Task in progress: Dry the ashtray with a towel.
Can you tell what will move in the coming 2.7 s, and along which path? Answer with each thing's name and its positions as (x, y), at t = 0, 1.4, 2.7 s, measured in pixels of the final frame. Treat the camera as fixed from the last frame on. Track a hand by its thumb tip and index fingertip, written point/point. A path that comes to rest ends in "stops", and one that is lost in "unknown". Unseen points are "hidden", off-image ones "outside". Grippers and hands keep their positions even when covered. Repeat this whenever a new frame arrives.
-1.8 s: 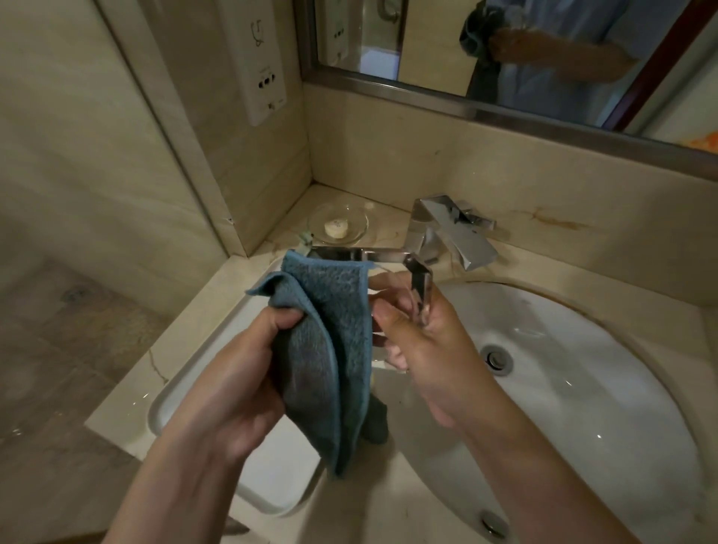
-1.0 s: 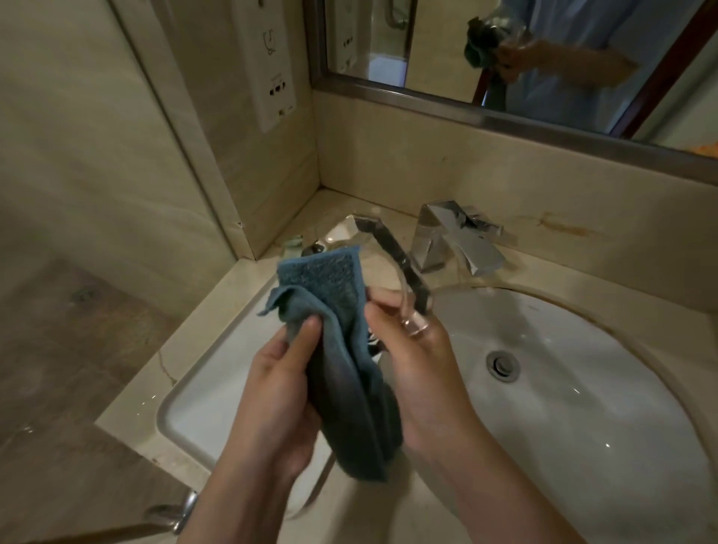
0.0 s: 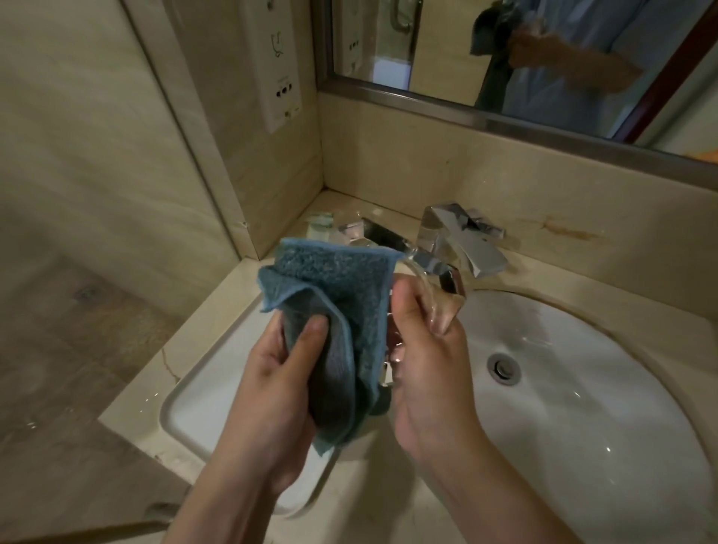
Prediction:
clear glass ashtray: (401, 283) (394, 317) (381, 272)
blue-green towel: (333, 331) (340, 365) (354, 335)
left hand: (328, 322)/(345, 299) (332, 332)/(378, 323) (369, 341)/(387, 313)
right hand: (400, 282)/(371, 280) (388, 300)/(383, 277) (412, 283)/(412, 276)

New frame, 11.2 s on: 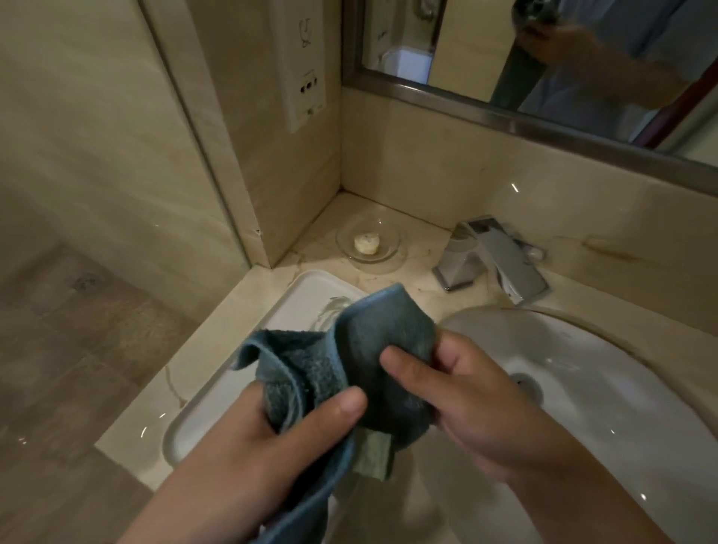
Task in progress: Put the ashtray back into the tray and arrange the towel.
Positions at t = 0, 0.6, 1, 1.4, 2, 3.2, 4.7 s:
blue-green towel: (342, 381) (460, 443) (524, 542) (540, 464) (634, 479) (588, 465) (317, 482)
left hand: (380, 485)/(386, 362) (532, 506)/(504, 424) (612, 517)/(621, 501) (510, 441)/(540, 401) outside (516, 424)/(621, 253) (209, 410)/(215, 363)
right hand: (378, 356)/(353, 343) (493, 475)/(510, 377) (502, 469)/(536, 429) (639, 358)/(658, 419) (561, 233)/(626, 318) outside (436, 331)/(420, 344)

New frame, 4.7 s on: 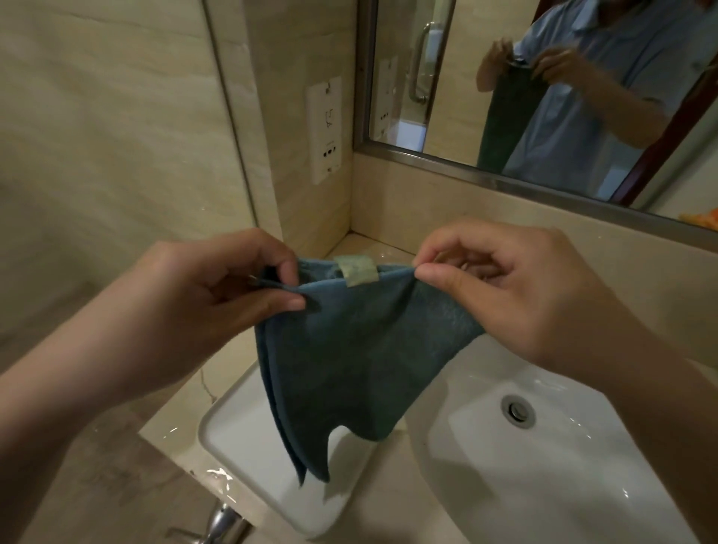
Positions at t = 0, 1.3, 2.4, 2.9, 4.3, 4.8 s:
blue-green towel: (348, 353) (310, 410) (312, 420) (308, 425) (321, 450) (303, 447)
left hand: (298, 300)/(302, 278) (288, 326)/(295, 326) (282, 417)/(291, 420) (297, 370)/(310, 350) (318, 415)/(302, 416) (275, 411)/(286, 380)
right hand: (411, 267)/(403, 276) (344, 366)/(333, 361) (347, 404)/(343, 400) (355, 379)/(359, 382) (337, 416)/(334, 388) (347, 444)/(349, 419)

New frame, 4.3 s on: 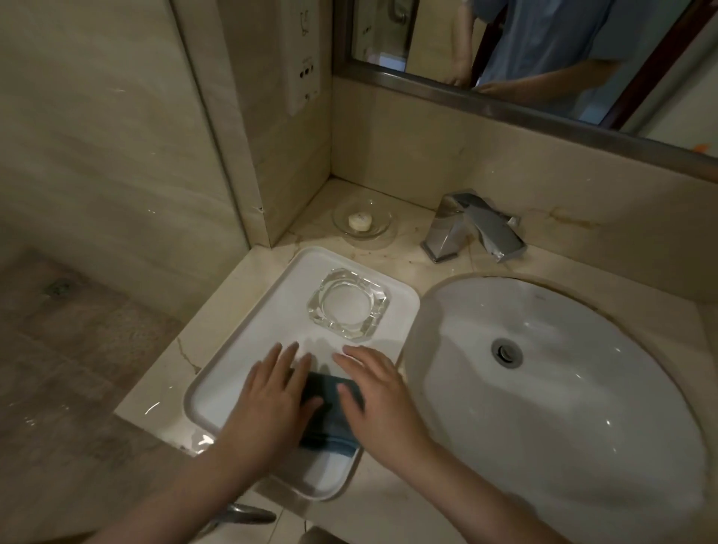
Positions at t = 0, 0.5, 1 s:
blue-green towel: (323, 413) (302, 410) (308, 385)
left hand: (318, 378)/(298, 379) (269, 377)/(276, 343) (292, 349)/(290, 304)
right hand: (338, 378)/(332, 348) (349, 404)/(348, 377) (330, 397)/(333, 363)

